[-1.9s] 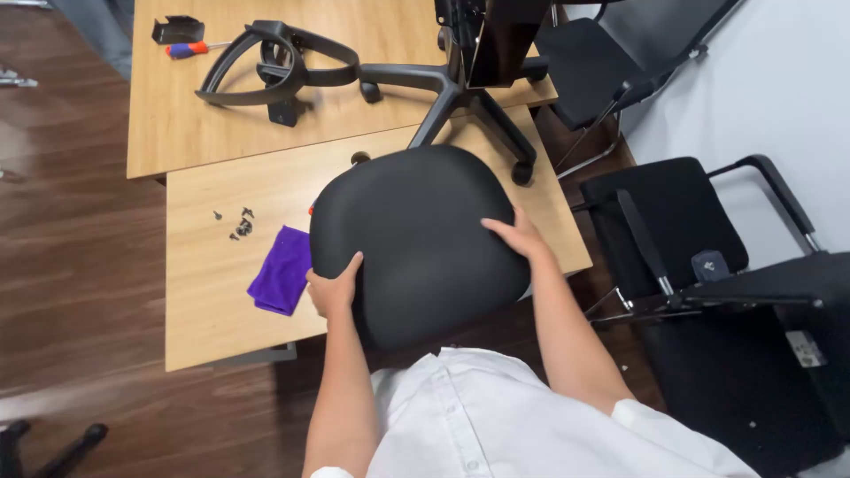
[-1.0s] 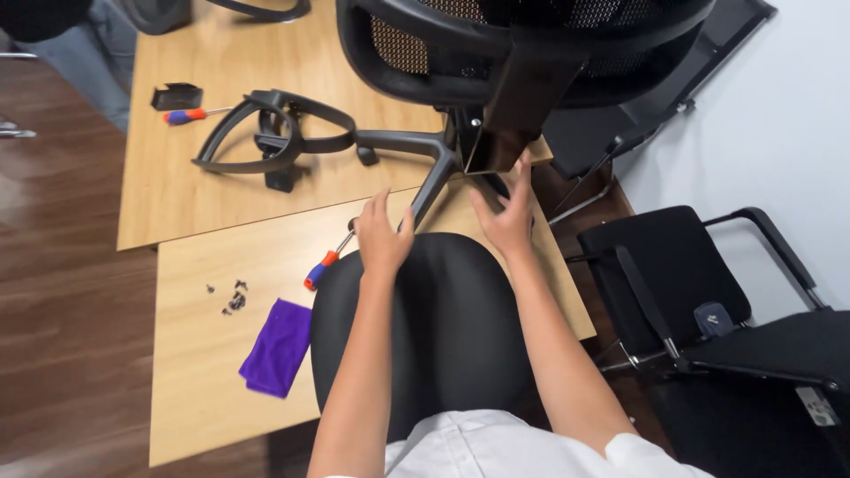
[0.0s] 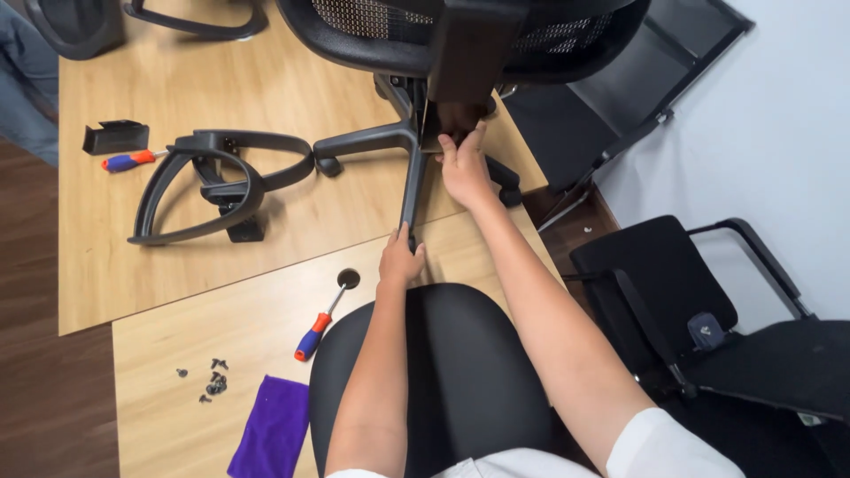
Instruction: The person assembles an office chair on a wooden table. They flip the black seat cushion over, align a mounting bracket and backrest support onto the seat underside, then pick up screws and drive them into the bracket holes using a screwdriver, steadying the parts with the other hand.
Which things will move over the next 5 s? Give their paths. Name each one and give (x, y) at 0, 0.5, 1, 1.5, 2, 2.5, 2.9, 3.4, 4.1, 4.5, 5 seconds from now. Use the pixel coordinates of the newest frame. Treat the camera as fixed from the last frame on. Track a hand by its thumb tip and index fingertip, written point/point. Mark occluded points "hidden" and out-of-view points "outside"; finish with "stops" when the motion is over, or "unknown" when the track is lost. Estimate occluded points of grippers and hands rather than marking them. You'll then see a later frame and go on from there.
black seat cushion: (432, 392) (432, 392) (432, 392) (436, 377) (441, 367) (432, 300) (447, 315) (461, 335) (435, 323) (431, 325) (421, 339)
wheeled chair base with mesh backrest: (425, 109) (414, 99) (404, 109) stops
left hand: (423, 246)/(402, 221) (423, 221)/(399, 193) (423, 276)/(406, 246) (367, 399)/(327, 392) (376, 388)/(334, 384) (310, 349)/(314, 340) (311, 353)/(346, 327) (373, 384)/(360, 358) (360, 355)/(335, 340) (371, 354)/(343, 338) (308, 343)/(297, 329)
right hand: (442, 134)/(484, 120) (428, 119)/(463, 95) (432, 264)/(439, 231) (489, 349)/(525, 316) (509, 336)/(543, 318) (554, 273)/(547, 265) (576, 278)/(549, 284) (547, 328)/(543, 305) (507, 330)/(519, 297) (475, 322)/(497, 288) (348, 347)/(349, 309)

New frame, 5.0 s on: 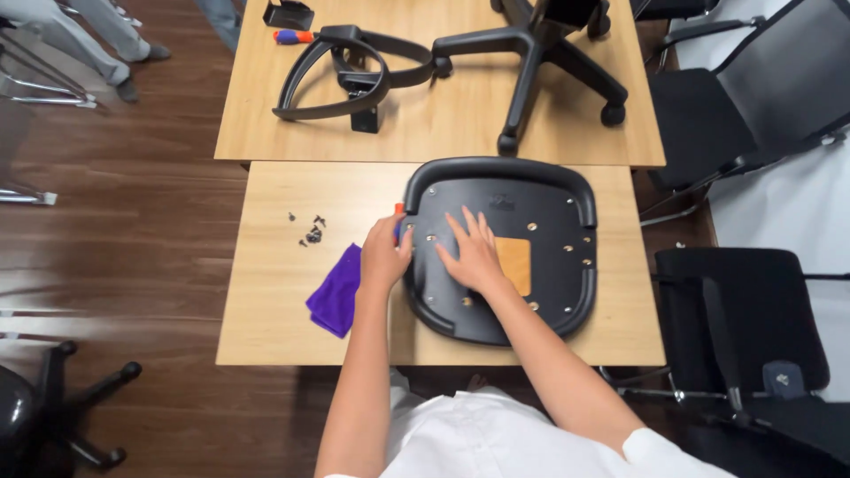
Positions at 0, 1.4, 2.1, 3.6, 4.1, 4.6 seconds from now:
black loop armrest with mounting bracket: (335, 76) (333, 79) (331, 75) (362, 244) (371, 255) (406, 284)
left hand: (407, 230)/(401, 215) (352, 121)/(353, 113) (348, 88)/(339, 75) (335, 186)/(352, 200) (340, 258)/(351, 246) (346, 333)/(358, 317)
right hand: (439, 248)/(449, 214) (396, 151)/(400, 152) (400, 133)/(401, 131) (447, 261)/(440, 257) (476, 232)/(459, 228) (492, 254)/(482, 249)

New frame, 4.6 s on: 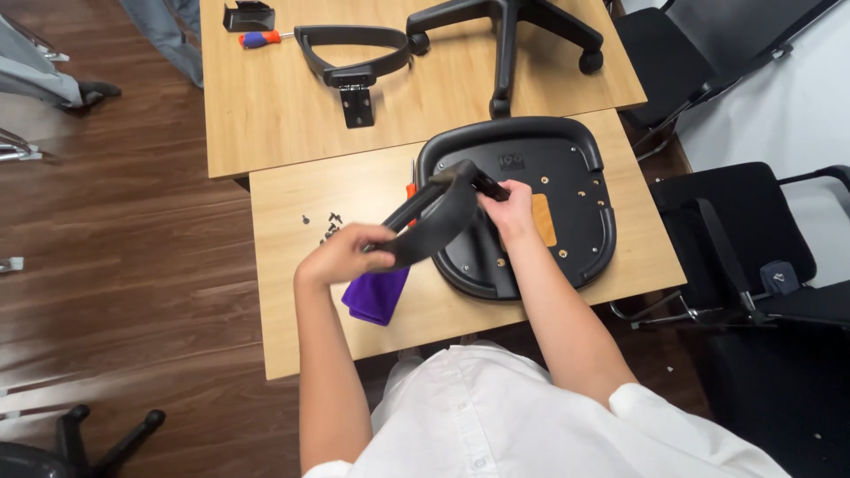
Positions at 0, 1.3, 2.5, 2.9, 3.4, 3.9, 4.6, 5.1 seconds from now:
black seat cushion: (518, 207) (518, 207) (518, 207) (518, 207) (518, 207) (518, 207) (526, 186) (527, 187)
black loop armrest with mounting bracket: (432, 219) (389, 164) (349, 163) (322, 147) (306, 127) (335, 139) (357, 147) (360, 144)
left hand: (394, 265)/(401, 248) (397, 151)/(399, 151) (348, 151)/(348, 150) (322, 135)/(325, 135) (304, 125)/(308, 123) (341, 134)/(339, 129) (366, 163)/(360, 149) (372, 158)/(366, 146)
right hand: (502, 182)/(491, 179) (435, 140)/(417, 90) (446, 127)/(432, 131) (414, 101)/(403, 106) (425, 115)/(416, 121) (424, 140)/(423, 147) (420, 128)/(422, 112) (442, 130)/(445, 114)

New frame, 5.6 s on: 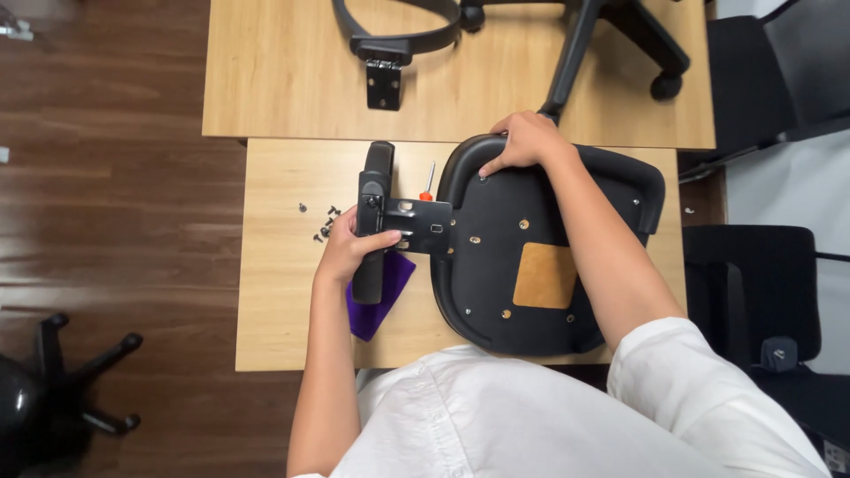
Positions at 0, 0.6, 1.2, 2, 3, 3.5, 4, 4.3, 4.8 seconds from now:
black seat cushion: (545, 250) (520, 245) (525, 223) (530, 209) (529, 250) (517, 240) (519, 236) (515, 241) (524, 237)
black loop armrest with mounting bracket: (377, 220) (385, 159) (498, 59) (538, 47) (550, 39) (573, 58) (582, 99) (573, 121) (572, 119)
left hand: (397, 235)/(391, 213) (412, 216)/(408, 178) (484, 164)/(497, 111) (513, 151)/(549, 81) (514, 182)/(555, 98) (526, 180)/(577, 106) (529, 160)/(580, 104) (533, 151)/(581, 105) (544, 149)/(596, 92)
right hand: (486, 177)/(494, 141) (560, 163)/(598, 111) (625, 172)/(670, 141) (642, 166)/(683, 143) (546, 182)/(592, 134) (563, 185)/(609, 141) (560, 177)/(625, 157) (557, 193)/(622, 93) (568, 196)/(623, 98)

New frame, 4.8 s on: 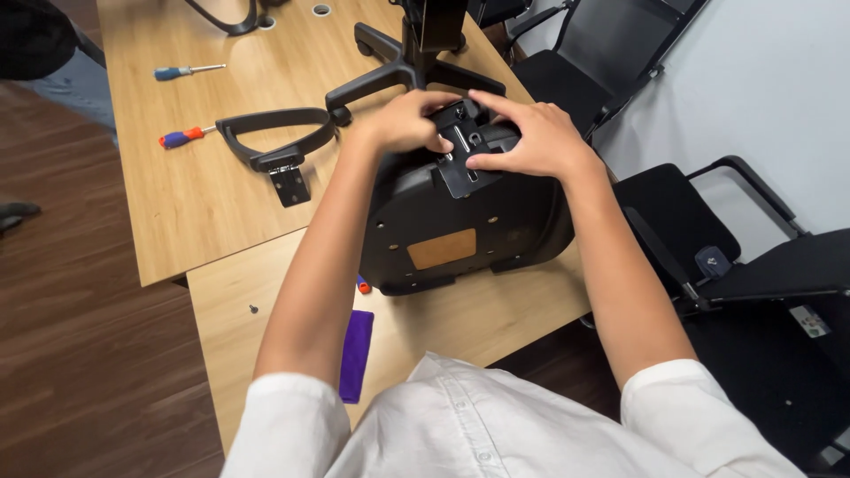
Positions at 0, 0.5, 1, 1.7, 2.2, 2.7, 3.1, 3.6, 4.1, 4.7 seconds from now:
black loop armrest with mounting bracket: (449, 122) (450, 126) (435, 105) (449, 78) (445, 83) (451, 85) (447, 87) (446, 95) (445, 87) (444, 99)
left hand: (442, 153)/(457, 103) (464, 160)/(423, 164) (478, 181)/(450, 129) (456, 185)/(407, 142) (455, 187)/(411, 140) stops
right hand: (473, 169)/(472, 92) (476, 148)/(472, 101) (479, 162)/(502, 44) (488, 173)/(497, 92) (489, 176)/(489, 89) (488, 187)/(493, 94) stops

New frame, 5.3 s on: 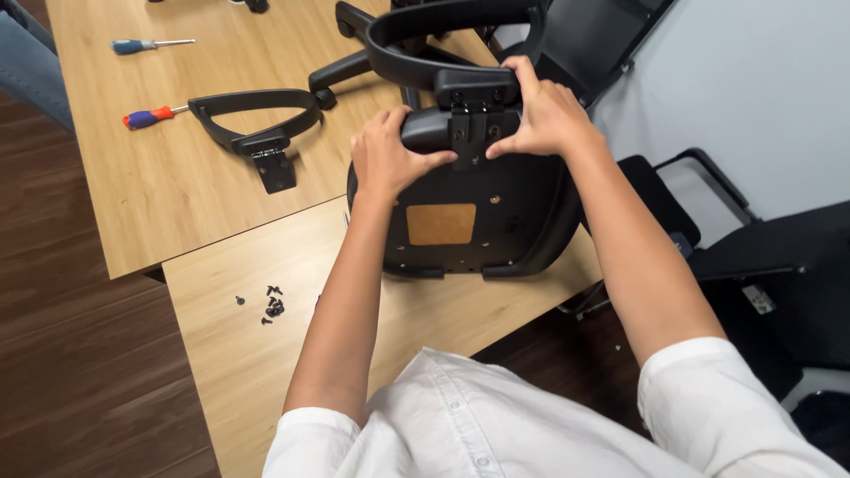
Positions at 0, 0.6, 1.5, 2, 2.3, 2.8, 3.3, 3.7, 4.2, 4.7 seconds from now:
black loop armrest with mounting bracket: (458, 56) (490, 87) (460, 83) (452, 88) (444, 75) (443, 66) (459, 62) (462, 61) (461, 58) (461, 54)
small black screw: hidden hidden (286, 312) (286, 312) (292, 310) (284, 298) (437, 180) (468, 152) (467, 144) (467, 143)
left hand: (452, 158)/(407, 113) (379, 162)/(356, 148) (301, 321)/(290, 317) (303, 315)/(281, 317) (301, 309)/(286, 307) (285, 293)/(281, 305) (429, 180)/(423, 174) (465, 150)/(452, 148) (462, 148)/(452, 138) (458, 146)/(453, 136)
right hand: (494, 158)/(509, 65) (506, 160)/(532, 68) (492, 161)/(511, 57) (487, 160)/(505, 66) stops

